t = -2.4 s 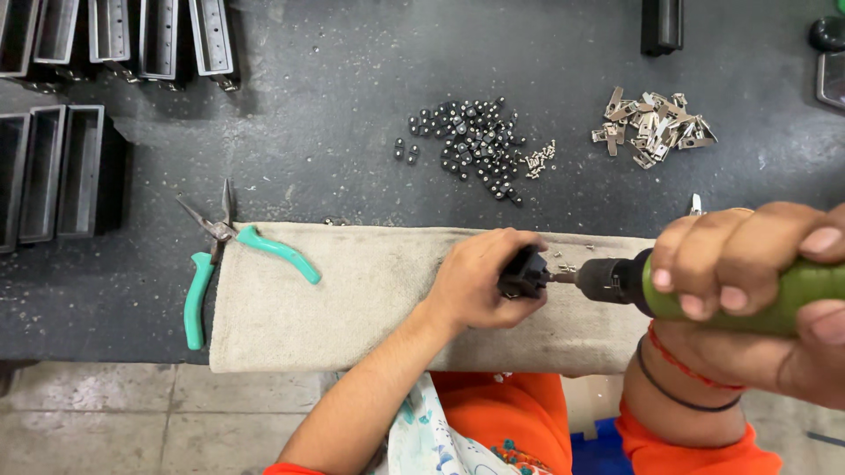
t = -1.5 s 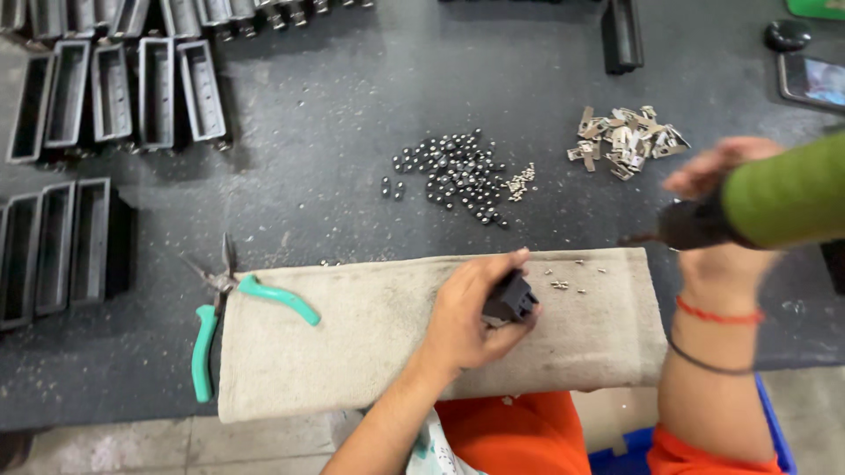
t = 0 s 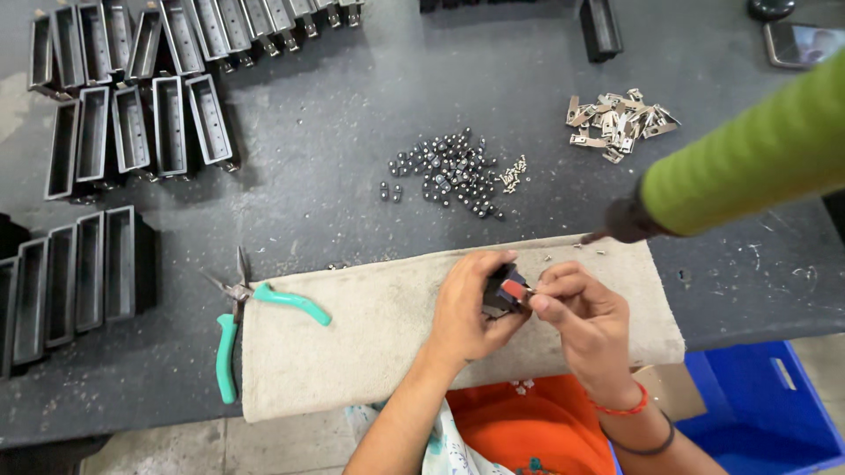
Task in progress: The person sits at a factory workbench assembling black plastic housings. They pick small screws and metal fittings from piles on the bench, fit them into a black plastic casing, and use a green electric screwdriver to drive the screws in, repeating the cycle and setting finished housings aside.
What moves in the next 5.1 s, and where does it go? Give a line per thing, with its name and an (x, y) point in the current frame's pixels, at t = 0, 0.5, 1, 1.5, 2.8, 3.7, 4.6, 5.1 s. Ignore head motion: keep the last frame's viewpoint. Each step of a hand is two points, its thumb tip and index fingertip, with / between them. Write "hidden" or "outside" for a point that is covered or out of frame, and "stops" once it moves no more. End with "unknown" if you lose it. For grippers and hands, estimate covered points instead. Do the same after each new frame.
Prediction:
black plastic housing: (503, 290) (505, 291) (505, 290) (507, 291) (512, 283) (505, 294) (518, 290) (522, 282)
silver metal clip: (516, 290) (519, 292) (522, 282) (523, 290) (520, 279) (512, 292) (528, 288) (532, 277)
small silver screw: hidden hidden hidden hidden hidden hidden (546, 294) (530, 281)
left hand: (525, 309)/(509, 254) (523, 310)/(510, 256) (522, 309)/(508, 255) (521, 310)/(514, 255) (544, 288)/(519, 246) (542, 299)/(513, 258) (552, 299)/(529, 252) (554, 292)/(532, 242)
right hand: (543, 302)/(546, 298) (539, 298)/(552, 291) (538, 304)/(534, 288) (522, 316)/(540, 288) (534, 183)/(526, 173) (531, 186)/(532, 178) (553, 299)/(558, 285) (544, 287)/(543, 277)

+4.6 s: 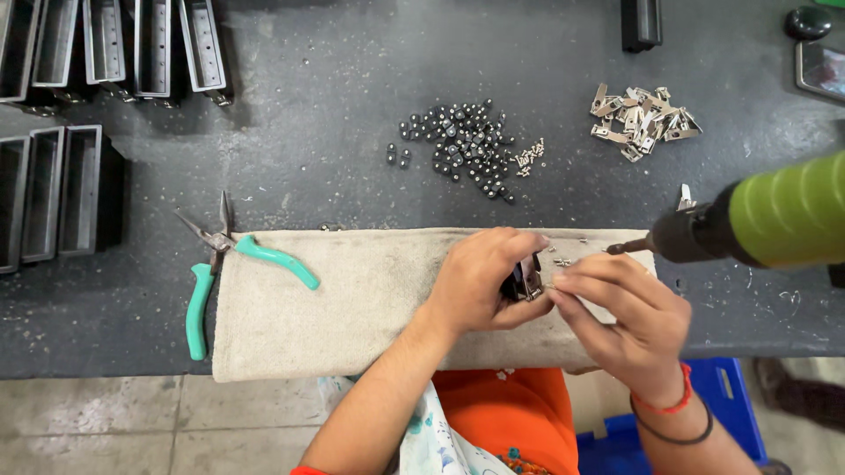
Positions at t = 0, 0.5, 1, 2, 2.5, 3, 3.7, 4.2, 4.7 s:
silver metal clip: (531, 277) (537, 267) (541, 264) (539, 261) (537, 258) (536, 255) (537, 257) (535, 261) (533, 266)
small silver screw: (549, 286) (537, 271) (541, 269) (540, 267) (536, 266) (538, 265) (538, 265) (535, 272) (536, 275)
left hand: (552, 292)/(539, 241) (555, 285)/(544, 231) (559, 283)/(551, 228) (559, 280)/(545, 223) (560, 280)/(544, 223) (556, 275)/(543, 219) (561, 281)/(542, 221) (561, 287)/(543, 228) (561, 286)/(540, 229)
right hand: (555, 292)/(565, 279) (549, 278)/(552, 269) (553, 272)/(556, 262) (552, 275)/(553, 263) (551, 281)/(546, 265) (550, 271)/(551, 258) (555, 284)/(547, 264) (559, 286)/(547, 271) (548, 275)/(554, 263)

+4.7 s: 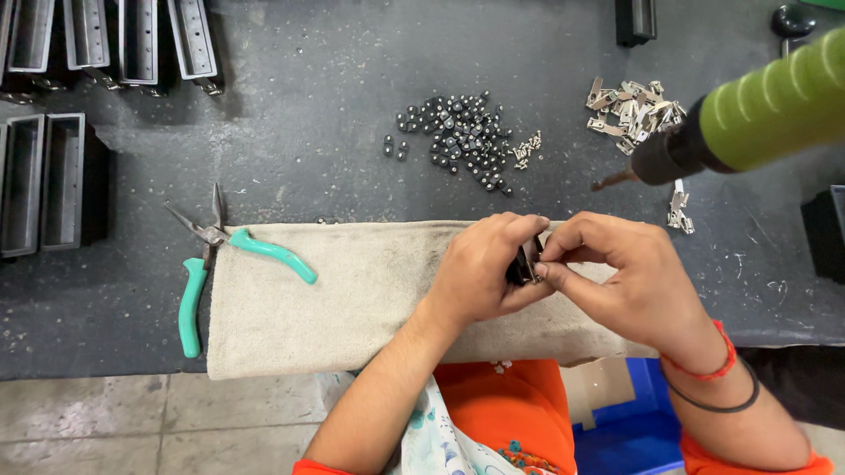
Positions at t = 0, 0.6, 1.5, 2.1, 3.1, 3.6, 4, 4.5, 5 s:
green electric screwdriver: (753, 119) (753, 119) (714, 281) (699, 285) (660, 251) (782, 87) stops
black plastic housing: (522, 263) (522, 257) (521, 257) (527, 258) (529, 253) (522, 231) (554, 268) (525, 276) (551, 253)
silver metal clip: (532, 257) (531, 255) (535, 251) (539, 253) (540, 246) (532, 214) (567, 251) (532, 271) hidden
small silver screw: (535, 267) (534, 261) (542, 260) (547, 257) (546, 252) hidden hidden hidden hidden
left hand: (559, 277)/(540, 221) (560, 263)/(538, 212) (558, 269)/(538, 209) (563, 267)/(542, 214) (567, 263)/(540, 212) (552, 237)/(515, 161) (574, 289)/(549, 184) (567, 288)/(526, 238) (520, 306)/(502, 247)
right hand: (547, 266)/(553, 254) (656, 193)/(659, 195) (781, 287)/(752, 288) (811, 308)/(767, 312) (779, 259)/(789, 216) (726, 244)/(755, 228) (581, 276)/(589, 270) (566, 247)/(555, 228) (537, 261)/(585, 214)

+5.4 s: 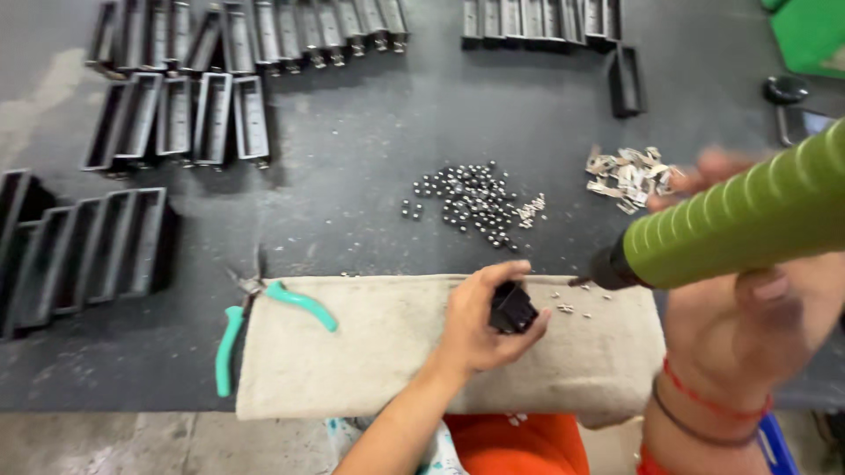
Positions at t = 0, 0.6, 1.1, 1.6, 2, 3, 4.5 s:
green electric screwdriver: (726, 224) (688, 275) (672, 265) (728, 236) (733, 179) stops
black plastic housing: (512, 307) (524, 299) (527, 300) (518, 299) (518, 301) (494, 308) (490, 306)
left hand: (542, 308)/(517, 264) (553, 308)/(532, 267) (558, 311)/(533, 269) (550, 311)/(527, 267) (541, 318)/(523, 267) (528, 323)/(500, 270) (520, 314)/(494, 268)
right hand: (729, 243)/(756, 171) (724, 294)/(708, 274) (695, 279)/(696, 261) (760, 288)/(705, 222) (536, 327)/(557, 300) (600, 204)/(607, 170) (524, 358)/(531, 335)

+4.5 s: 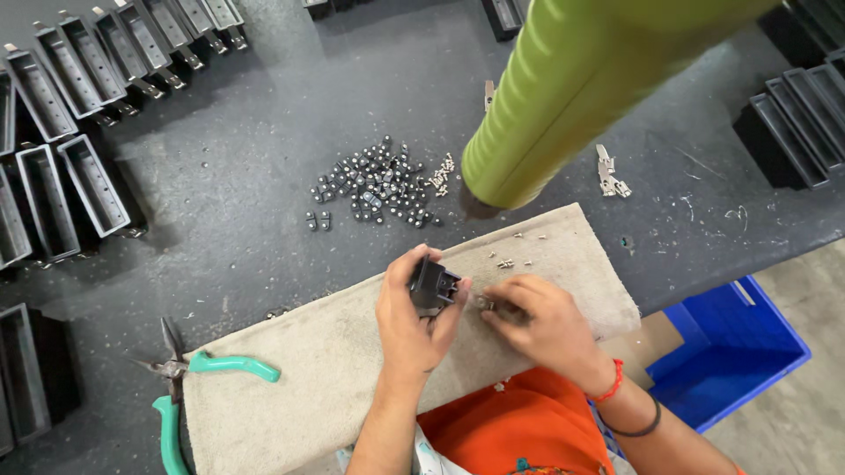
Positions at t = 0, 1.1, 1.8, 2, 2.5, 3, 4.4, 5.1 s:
black plastic housing: (432, 286) (435, 287) (430, 298) (430, 298) (444, 297) (439, 299) (458, 289) (463, 285)
silver metal clip: (491, 305) (447, 275) (438, 291) (437, 293) (451, 292) (446, 294) (466, 281) (470, 275)
left hand: (465, 283)/(421, 249) (467, 295)/(431, 245) (477, 291)/(422, 256) (477, 290)/(424, 259) (484, 287)/(446, 256) (478, 288)/(441, 259) (502, 287)/(456, 246) (500, 284)/(458, 241)
right hand: (489, 317)/(489, 293) (463, 304)/(464, 273) (453, 317)/(456, 292) (459, 320)/(459, 295) (466, 191)/(466, 185) (442, 192)/(447, 187) (483, 288)/(469, 277) (496, 295)/(479, 286)

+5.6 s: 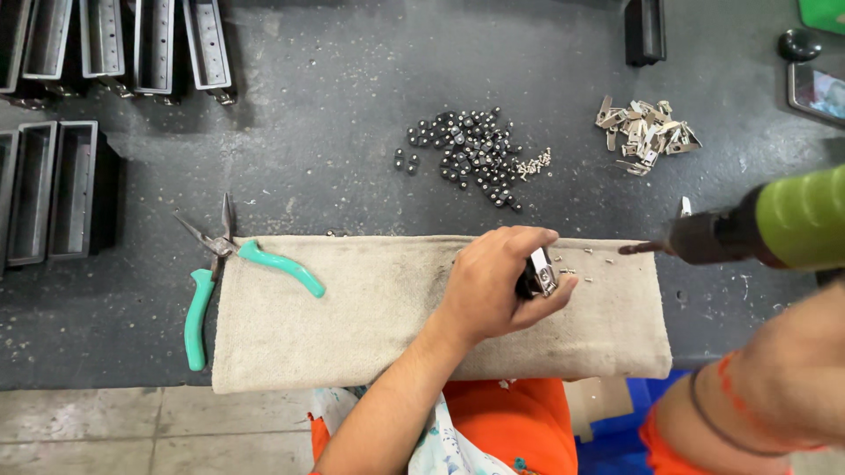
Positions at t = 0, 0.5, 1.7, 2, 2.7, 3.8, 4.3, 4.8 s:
green electric screwdriver: (779, 224) (737, 292) (715, 328) (713, 334) (788, 211) outside stops
black plastic housing: (532, 276) (533, 276) (517, 277) (513, 280) (558, 255) (339, 161) hidden hidden
silver metal clip: (544, 272) (544, 272) (564, 294) (564, 301) (581, 247) hidden hidden hidden
left hand: (571, 280)/(548, 233) (568, 288)/(548, 232) (592, 300)/(566, 252) (590, 299)/(564, 266) (572, 271)/(555, 190) (328, 137)/(312, 118) unknown
right hand: (724, 301)/(752, 285) (764, 303)/(758, 297) outside outside (776, 269)/(763, 270) (628, 257)/(627, 242) (604, 255)/(607, 252) (597, 254)/(599, 251)

